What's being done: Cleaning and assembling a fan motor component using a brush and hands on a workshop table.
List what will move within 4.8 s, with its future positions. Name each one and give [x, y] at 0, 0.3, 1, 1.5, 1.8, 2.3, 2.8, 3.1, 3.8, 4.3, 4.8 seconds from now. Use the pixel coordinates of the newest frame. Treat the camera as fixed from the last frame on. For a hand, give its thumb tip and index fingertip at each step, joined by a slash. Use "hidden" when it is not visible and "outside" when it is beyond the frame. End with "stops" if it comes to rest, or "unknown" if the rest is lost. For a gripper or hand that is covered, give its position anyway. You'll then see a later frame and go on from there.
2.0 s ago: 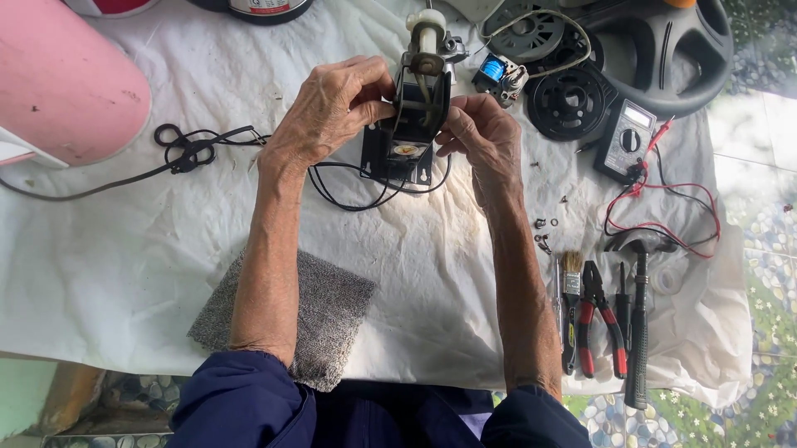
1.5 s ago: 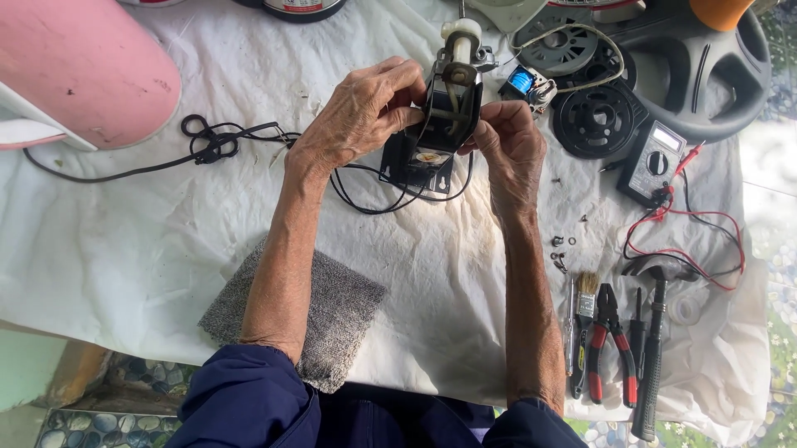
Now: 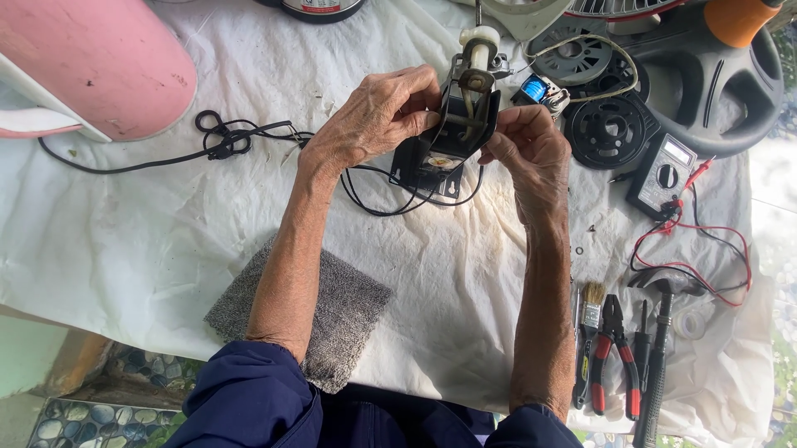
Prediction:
small metal washer: hidden hidden hidden hidden hidden hidden hidden hidden [481, 157] [509, 197] [509, 197]
right hand: [488, 134]/[499, 124] [490, 133]/[499, 125] [495, 196]/[496, 193] [488, 131]/[495, 126] [489, 130]/[495, 128] [490, 129]/[495, 128] [491, 130]/[495, 128] [490, 133]/[496, 129] [497, 132]/[502, 129] [519, 168]/[515, 171] [473, 144]/[503, 97]

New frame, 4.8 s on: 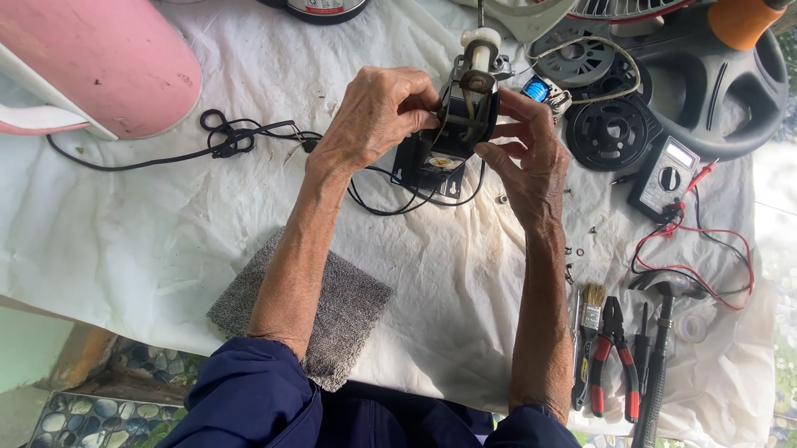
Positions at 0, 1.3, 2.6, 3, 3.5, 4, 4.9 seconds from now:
long metal bolt: [462, 122] [458, 120] [481, 150] [507, 207] [492, 229] stops
black round knob: hidden hidden hidden [410, 128] [417, 127] [426, 125] [426, 125]
left hand: [437, 120]/[430, 116] [434, 118]/[426, 114] [498, 166]/[489, 147] [427, 146]/[400, 119] [434, 124]/[415, 128] [437, 137]/[413, 121] [435, 127]/[409, 129]
right hand: [474, 144]/[504, 97] [476, 144]/[504, 95] [470, 161]/[483, 152] [509, 215]/[514, 216] [479, 139]/[507, 85] [475, 143]/[497, 92] [475, 141]/[498, 90]

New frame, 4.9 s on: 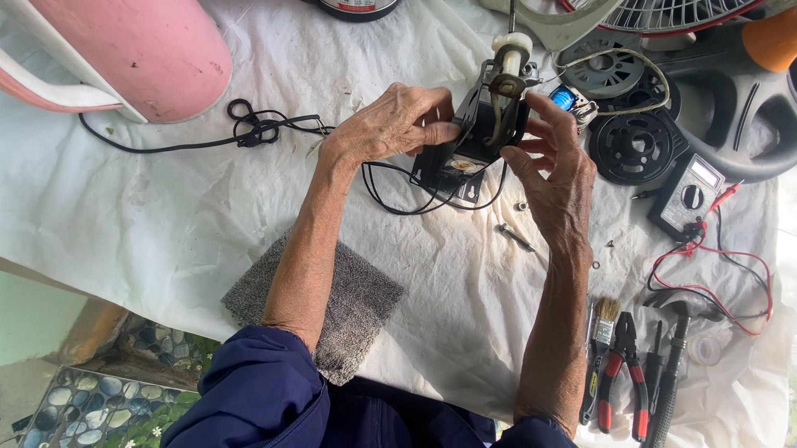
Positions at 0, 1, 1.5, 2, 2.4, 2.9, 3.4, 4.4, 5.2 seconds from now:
left hand: [466, 132]/[437, 132] [468, 149]/[452, 123] [467, 127]/[444, 134] [464, 140]/[438, 131] [460, 122]/[427, 139] [462, 149]/[443, 120] [464, 123]/[431, 141] [463, 129]/[445, 129] [460, 149]/[453, 117]

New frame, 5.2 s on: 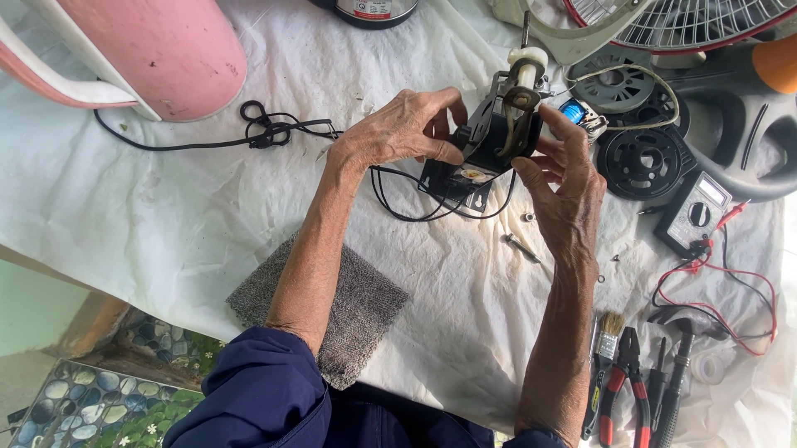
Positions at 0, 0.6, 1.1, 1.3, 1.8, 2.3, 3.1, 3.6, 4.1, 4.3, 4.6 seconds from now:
left hand: [469, 159]/[463, 126] [473, 138]/[450, 143] [469, 157]/[464, 124] [471, 138]/[452, 142] [473, 158]/[463, 122] [465, 152]/[462, 124] [470, 147]/[463, 125] [475, 143]/[457, 139] [475, 135]/[456, 138] [472, 153]/[464, 132] [470, 159]/[467, 119]

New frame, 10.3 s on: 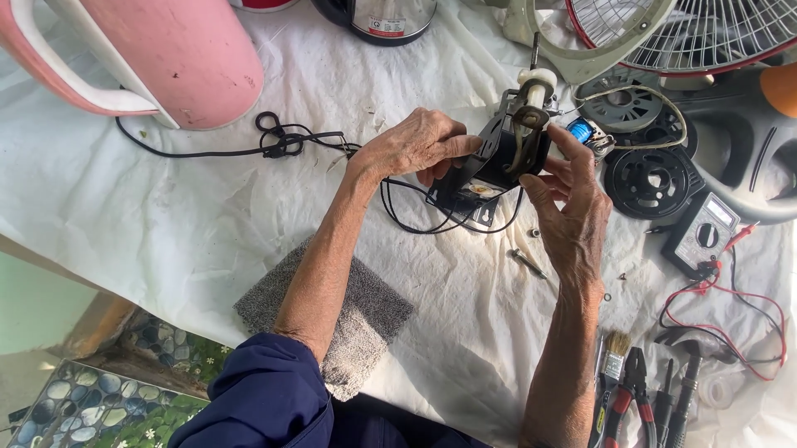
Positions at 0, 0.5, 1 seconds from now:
left hand: [485, 144]/[461, 165] [480, 139]/[453, 162] [517, 203]/[525, 162]
right hand: [523, 171]/[559, 123] [524, 171]/[559, 123] [528, 202]/[565, 149]

